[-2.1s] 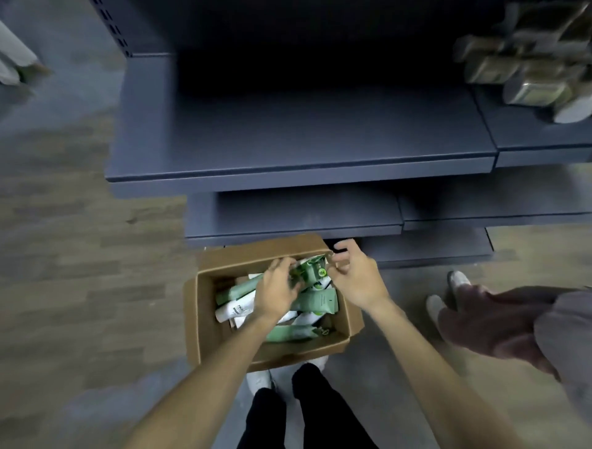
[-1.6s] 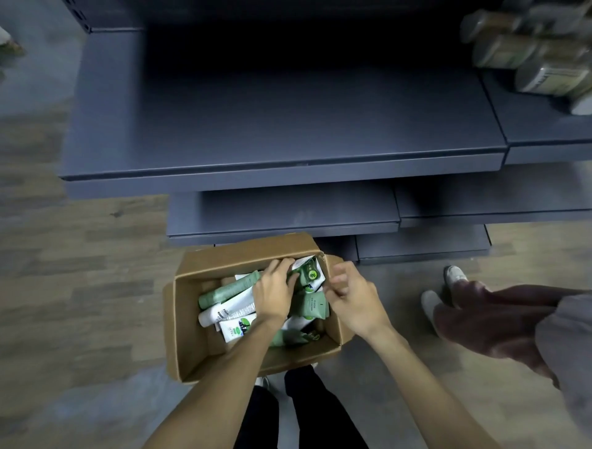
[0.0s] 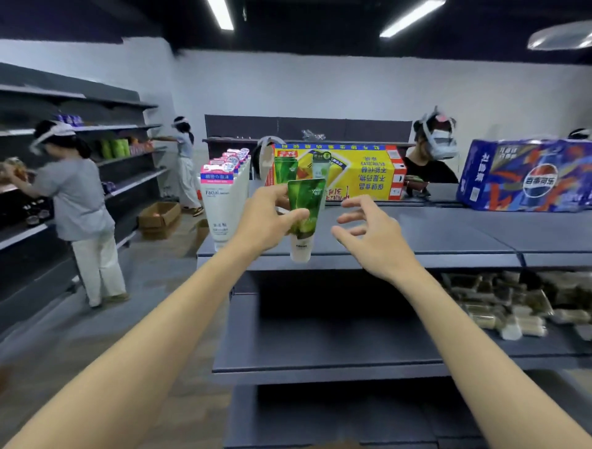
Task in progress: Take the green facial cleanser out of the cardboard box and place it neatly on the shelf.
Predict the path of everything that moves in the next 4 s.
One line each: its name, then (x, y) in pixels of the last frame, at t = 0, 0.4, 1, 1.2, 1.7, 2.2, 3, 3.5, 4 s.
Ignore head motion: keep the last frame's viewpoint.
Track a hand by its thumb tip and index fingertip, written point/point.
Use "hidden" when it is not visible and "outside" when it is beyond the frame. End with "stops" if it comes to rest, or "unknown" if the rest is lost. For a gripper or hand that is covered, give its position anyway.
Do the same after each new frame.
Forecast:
dark green cleanser tube with white cap: (304, 218) (306, 214) (304, 210) (300, 207) (289, 197) (288, 195) stops
left hand: (307, 211)/(305, 200) (309, 205)/(309, 196) (315, 223)/(300, 212) (308, 220)/(298, 213) (296, 207)/(287, 201) (294, 204)/(286, 198) (295, 200)/(287, 189) (307, 210)/(296, 195) (319, 260)/(310, 243)
right hand: (334, 226)/(342, 206) (339, 217)/(343, 199) (321, 218)/(326, 202) (316, 213)/(322, 198) (304, 203)/(311, 189) (300, 199)/(307, 185) (304, 196)/(311, 184) (315, 205)/(320, 192) (329, 243)/(336, 227)

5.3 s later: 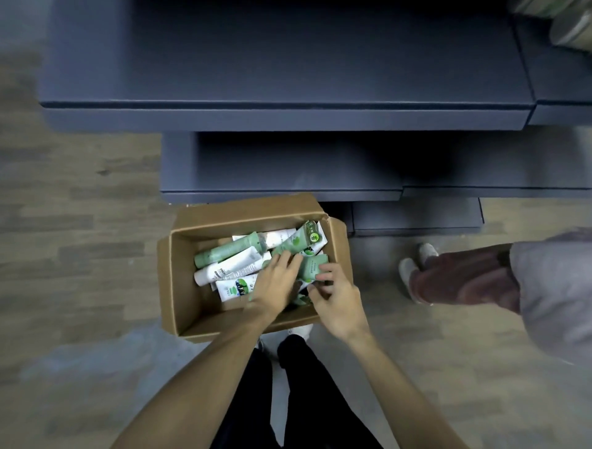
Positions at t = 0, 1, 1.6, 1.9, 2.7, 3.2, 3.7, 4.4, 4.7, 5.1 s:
pale green cleanser tube: (312, 267) (279, 228) outside hidden hidden hidden hidden hidden hidden hidden
left hand: (284, 287)/(296, 261) (281, 240)/(274, 229) (150, 30)/outside unknown
right hand: (312, 288)/(318, 270) (302, 252)/(308, 231) outside unknown

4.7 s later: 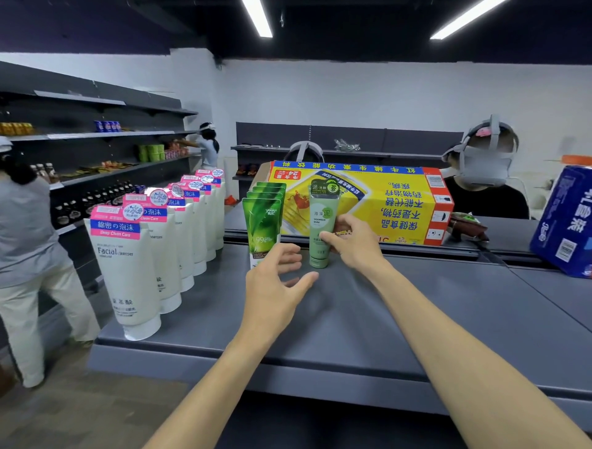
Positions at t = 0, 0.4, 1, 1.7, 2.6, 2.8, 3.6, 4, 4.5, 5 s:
pale green cleanser tube: outside outside outside outside outside outside outside outside outside (309, 341)
left hand: (317, 273)/(302, 251) (316, 272)/(301, 253) (318, 274)/(304, 257) (265, 383)/(254, 336) outside outside outside outside outside (294, 426)/(280, 348)
right hand: (320, 233)/(326, 225) (319, 233)/(326, 225) (328, 240)/(343, 224) (302, 331)/(314, 304) outside outside outside outside outside (282, 365)/(312, 334)

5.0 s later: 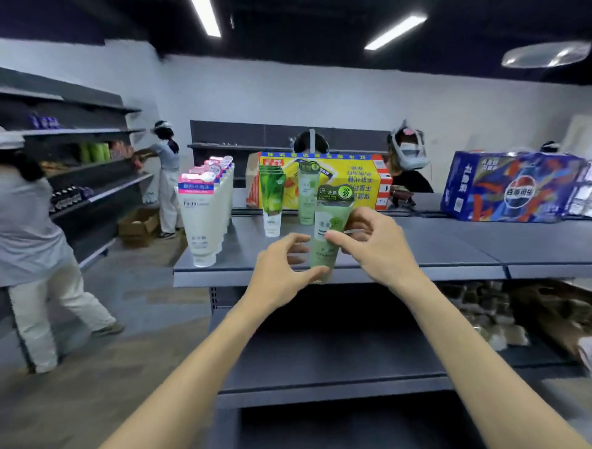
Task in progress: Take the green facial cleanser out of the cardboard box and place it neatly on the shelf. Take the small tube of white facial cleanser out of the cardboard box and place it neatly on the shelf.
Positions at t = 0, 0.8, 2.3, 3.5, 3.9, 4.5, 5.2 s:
pale green cleanser tube: (329, 232) (318, 205) (309, 198) stops
left hand: (327, 270)/(311, 243) (321, 227)/(308, 212) (314, 232)/(303, 218) (312, 231)/(303, 218) (311, 230)/(302, 218) (323, 248)/(318, 234) (332, 427)/(327, 409)
right hand: (325, 233)/(334, 223) (317, 201)/(322, 196) (309, 194)/(314, 190) (313, 193)/(318, 189) (311, 198)/(321, 192) (333, 221)/(340, 208) (355, 410)/(359, 392)

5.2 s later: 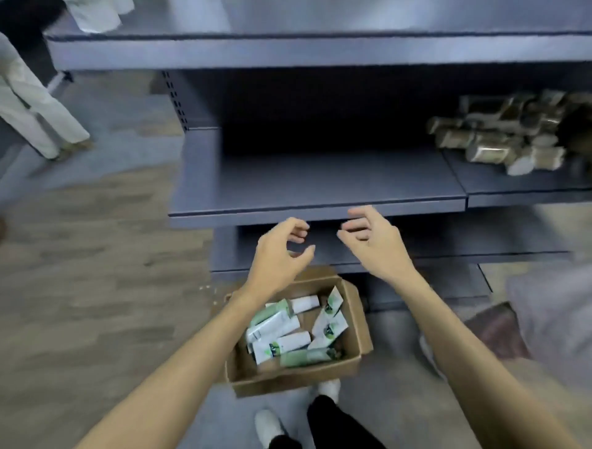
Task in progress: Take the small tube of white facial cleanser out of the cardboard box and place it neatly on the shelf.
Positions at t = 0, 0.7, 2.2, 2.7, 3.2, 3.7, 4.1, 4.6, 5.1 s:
small white tube with green and black label: (329, 331) (321, 334) (309, 201) outside outside outside outside outside outside
left hand: (312, 246)/(308, 231) (284, 344)/(282, 331) (310, 230)/(306, 209) outside outside outside outside stops
right hand: (339, 232)/(347, 215) (323, 314)/(333, 315) (311, 208)/(323, 189) outside outside outside outside outside outside

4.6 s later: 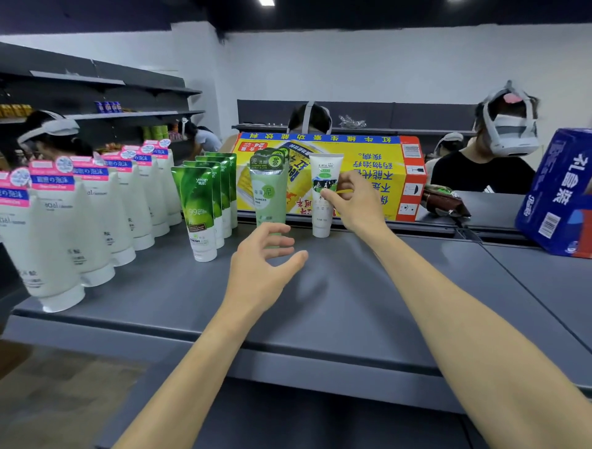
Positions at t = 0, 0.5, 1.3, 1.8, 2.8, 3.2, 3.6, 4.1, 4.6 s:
small white tube with green and black label: outside outside outside outside outside outside outside outside (278, 346)
left hand: (305, 253)/(292, 230) (306, 254)/(293, 232) (252, 335)/(245, 293) outside outside outside outside outside (177, 409)/(181, 371)
right hand: (321, 190)/(333, 183) (320, 192)/(340, 183) (288, 263)/(290, 268) outside outside outside outside outside (235, 402)/(251, 366)

